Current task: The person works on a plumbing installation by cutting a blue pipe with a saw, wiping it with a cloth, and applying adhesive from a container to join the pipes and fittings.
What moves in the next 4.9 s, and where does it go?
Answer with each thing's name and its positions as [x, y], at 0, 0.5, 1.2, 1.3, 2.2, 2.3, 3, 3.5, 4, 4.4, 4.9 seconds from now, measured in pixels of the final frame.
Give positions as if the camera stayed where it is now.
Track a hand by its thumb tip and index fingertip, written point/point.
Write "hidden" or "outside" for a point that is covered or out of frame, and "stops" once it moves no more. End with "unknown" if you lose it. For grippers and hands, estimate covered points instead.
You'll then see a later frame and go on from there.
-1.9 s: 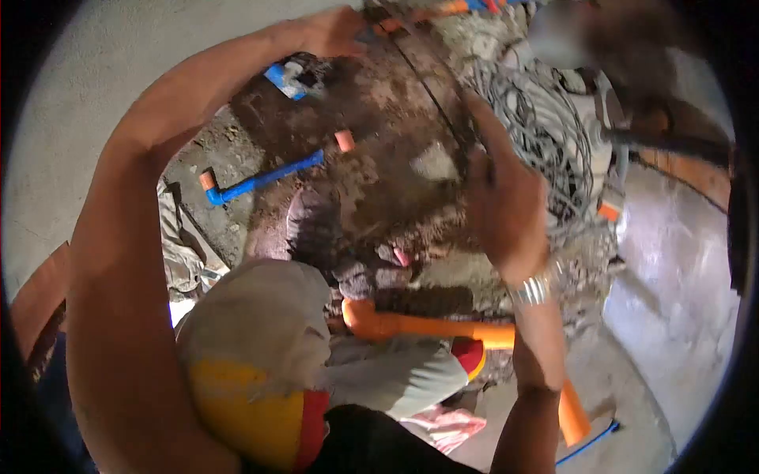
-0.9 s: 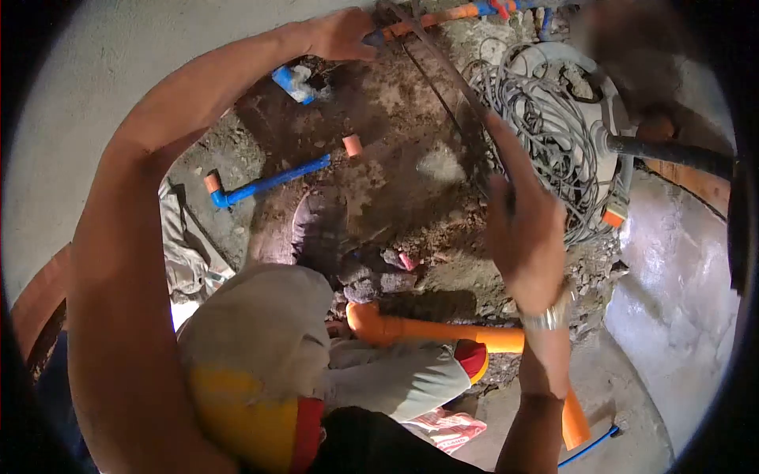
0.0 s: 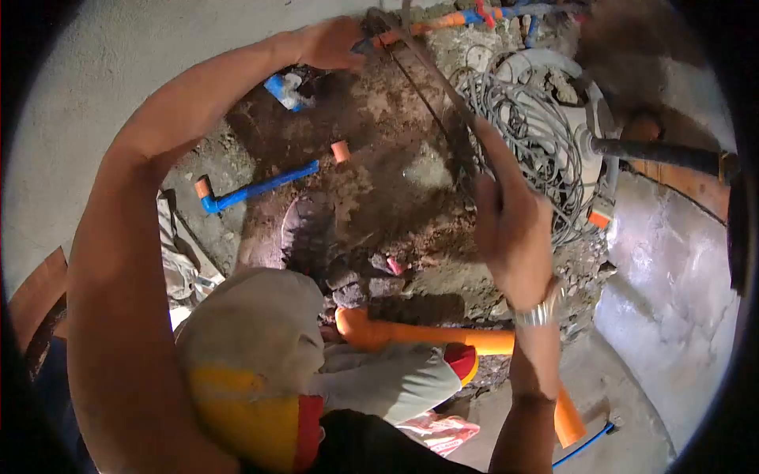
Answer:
hacksaw: [439, 95] [445, 105] [430, 86] [440, 103] [429, 90] [438, 105] [428, 96] [433, 100] [443, 102] [453, 119] [451, 114]
blue pipe fitting assembly with white tape: [288, 90] [287, 91] [289, 91] [288, 91] [289, 93] [289, 92] [289, 93] [293, 95] [298, 93] [304, 95] [304, 95]
left hand: [357, 72]/[342, 59] [359, 60]/[348, 45] [363, 60]/[348, 47] [362, 60]/[346, 46] [368, 64]/[352, 52] [364, 63]/[353, 46] [361, 61]/[352, 47] [370, 62]/[379, 42] [366, 63]/[357, 51] [367, 61]/[354, 55] [366, 63]/[359, 49]
right hand: [484, 182]/[479, 127] [497, 184]/[492, 132] [473, 165]/[466, 118] [483, 183]/[481, 133] [472, 183]/[466, 134] [479, 188]/[475, 135] [468, 175]/[459, 129] [470, 198]/[456, 144] [463, 190]/[464, 120] [461, 212]/[463, 158] [455, 192]/[459, 136]

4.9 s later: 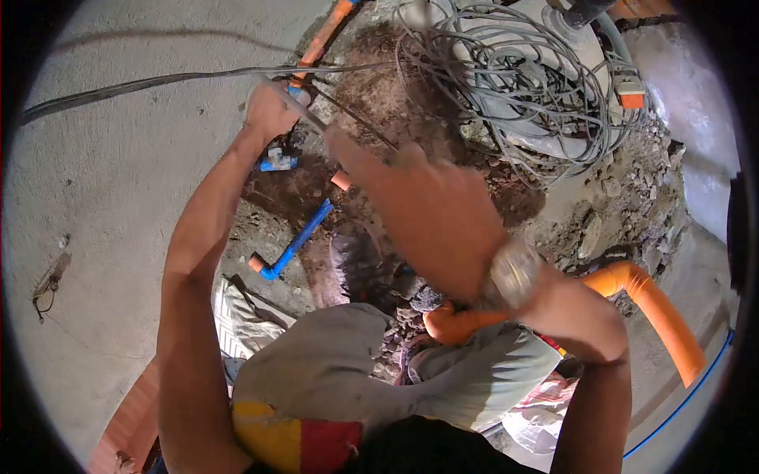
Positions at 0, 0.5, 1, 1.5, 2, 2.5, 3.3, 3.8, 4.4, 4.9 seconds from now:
hacksaw: [326, 121] [319, 119] [338, 133] [326, 140] [319, 127] [346, 133] [357, 130] [334, 121] [335, 124] [355, 134]
left hand: [305, 99]/[294, 91] [305, 98]/[291, 94] [304, 96]/[287, 97] [308, 95]/[289, 96] [310, 95]/[292, 98] [307, 100]/[289, 104] [314, 98]/[290, 98] [311, 97]/[290, 96] [308, 102]/[286, 104] [309, 97]/[290, 89]
right hand: [388, 184]/[350, 133] [381, 176]/[358, 129] [397, 190]/[400, 165] [389, 193]/[379, 168] [384, 174]/[375, 154] [439, 198]/[424, 177] [441, 191]/[431, 173] [407, 171]/[396, 150] [413, 178]/[400, 154] [431, 193]/[420, 172]

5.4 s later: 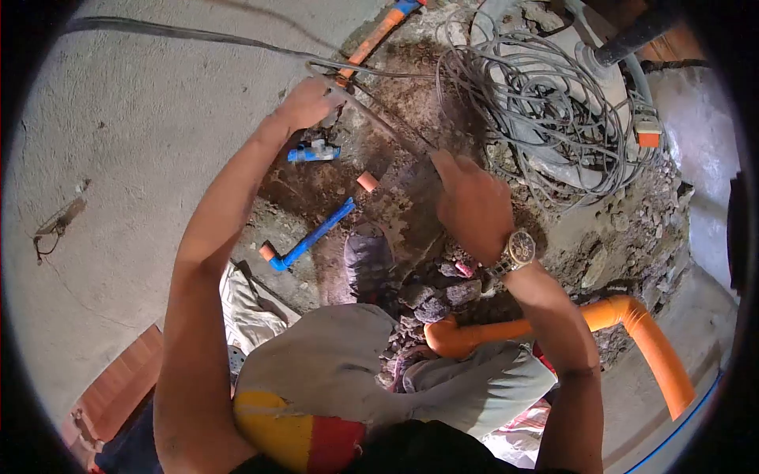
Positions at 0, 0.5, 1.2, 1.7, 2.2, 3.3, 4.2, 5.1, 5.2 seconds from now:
hacksaw: [382, 118] [387, 122] [385, 124] [497, 282] [564, 329] [517, 283] stops
off-white cloth: [251, 310] [251, 310] [251, 310] [251, 310] hidden [208, 325] [390, 209] [379, 144] [378, 144]
blue pipe fitting assembly with white tape: [315, 146] [314, 143] [313, 153] [260, 253] hidden hidden hidden hidden hidden
left hand: [341, 101]/[327, 95] [345, 105]/[324, 96] [341, 94]/[353, 101] [257, 232]/[254, 216] [274, 337]/[270, 331] [165, 306]/[172, 279] [329, 207]/[352, 188] [358, 73]/[356, 77] [356, 71]/[354, 74]
right hand: [450, 187]/[442, 162] [451, 187]/[444, 166] [456, 192]/[447, 156] [539, 282]/[531, 267] [581, 344]/[586, 331] [542, 253]/[546, 238] [421, 143]/[427, 138] [381, 16]/[375, 18] [381, 15]/[375, 15]

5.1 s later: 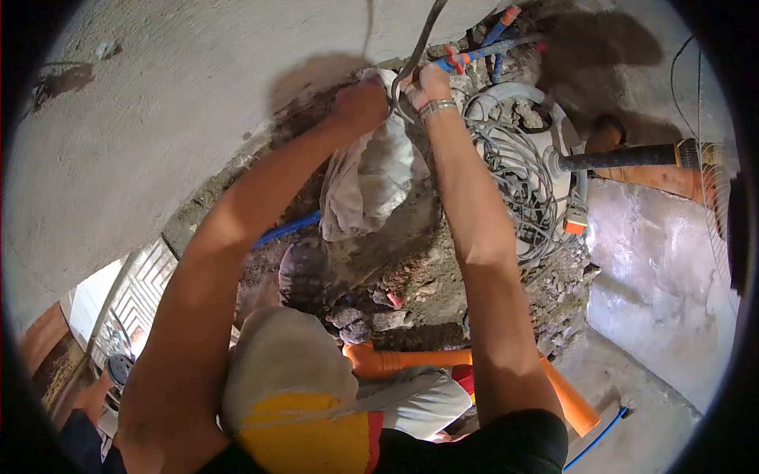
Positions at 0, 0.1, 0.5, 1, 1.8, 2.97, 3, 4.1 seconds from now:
off-white cloth: [370, 172] [370, 172] [370, 153] [368, 165] [364, 174] [377, 183] [376, 184] [370, 163]
left hand: [378, 102]/[371, 103] [378, 100]/[371, 100] [380, 82]/[387, 91] [373, 99]/[370, 95] [355, 109]/[361, 103] [372, 113]/[364, 106] [372, 113]/[363, 106] [380, 108]/[380, 102]

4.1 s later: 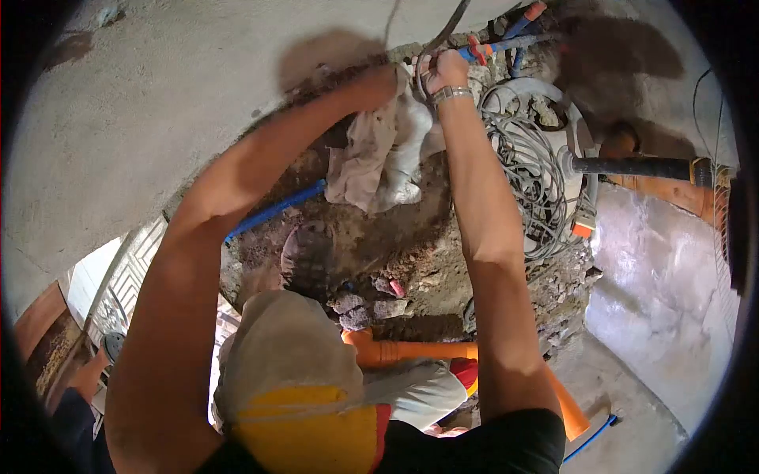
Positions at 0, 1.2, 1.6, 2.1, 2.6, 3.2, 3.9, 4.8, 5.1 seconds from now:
off-white cloth: [382, 148] [445, 200] [425, 334] [372, 321] stops
short orange pipe coupling: hidden hidden [421, 216] [415, 210] [394, 277] [416, 297] [439, 318] [370, 304] [375, 297]
blue pipe with elbow and orange tip: [273, 211] [273, 211] [279, 201] [269, 189] [266, 196] stops
left hand: [396, 92]/[396, 86] [433, 187]/[428, 153] [273, 228]/[273, 208] [250, 225]/[245, 210] [361, 246]/[370, 219] [362, 270]/[361, 255] [372, 283]/[376, 246] [359, 245]/[360, 247] [374, 257]/[373, 256]
right hand: [439, 52]/[435, 49] [451, 199]/[461, 144] [439, 365]/[438, 334] [406, 199]/[412, 188] [392, 255]/[402, 237] [384, 255]/[376, 237] [460, 279]/[467, 260] [362, 283]/[377, 247] [373, 269]/[378, 239]

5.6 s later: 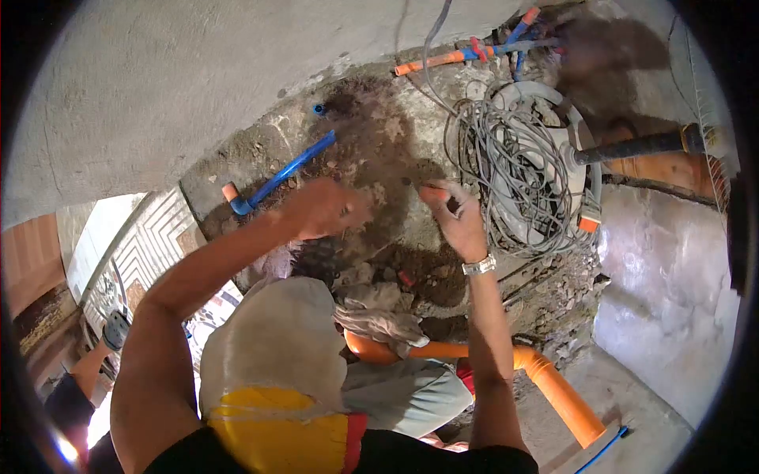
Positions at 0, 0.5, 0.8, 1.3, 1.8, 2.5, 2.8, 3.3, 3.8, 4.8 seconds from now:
short orange pipe coupling: [432, 193] [351, 100] [389, 69] [407, 66] [417, 63] [360, 245] [353, 286] hidden hidden hidden
small round metal can lid: hidden hidden hidden hidden hidden hidden hidden [407, 383] [407, 383] [403, 403]
left hand: [355, 222]/[364, 210] [358, 107]/[355, 97] [390, 69]/[394, 77] [404, 79]/[396, 64] [411, 76]/[413, 81] [350, 213]/[349, 222] [344, 248]/[338, 249] [376, 234]/[369, 224] [344, 203]/[345, 190] [456, 421]/[461, 419]
right hand: [433, 198]/[435, 182] [398, 99]/[386, 107] [423, 63]/[418, 62] [416, 64]/[416, 64] [417, 64]/[414, 63] [331, 324]/[323, 268] [387, 436]/[381, 416] [390, 458]/[387, 454] [393, 389]/[397, 387] [397, 402]/[411, 407]

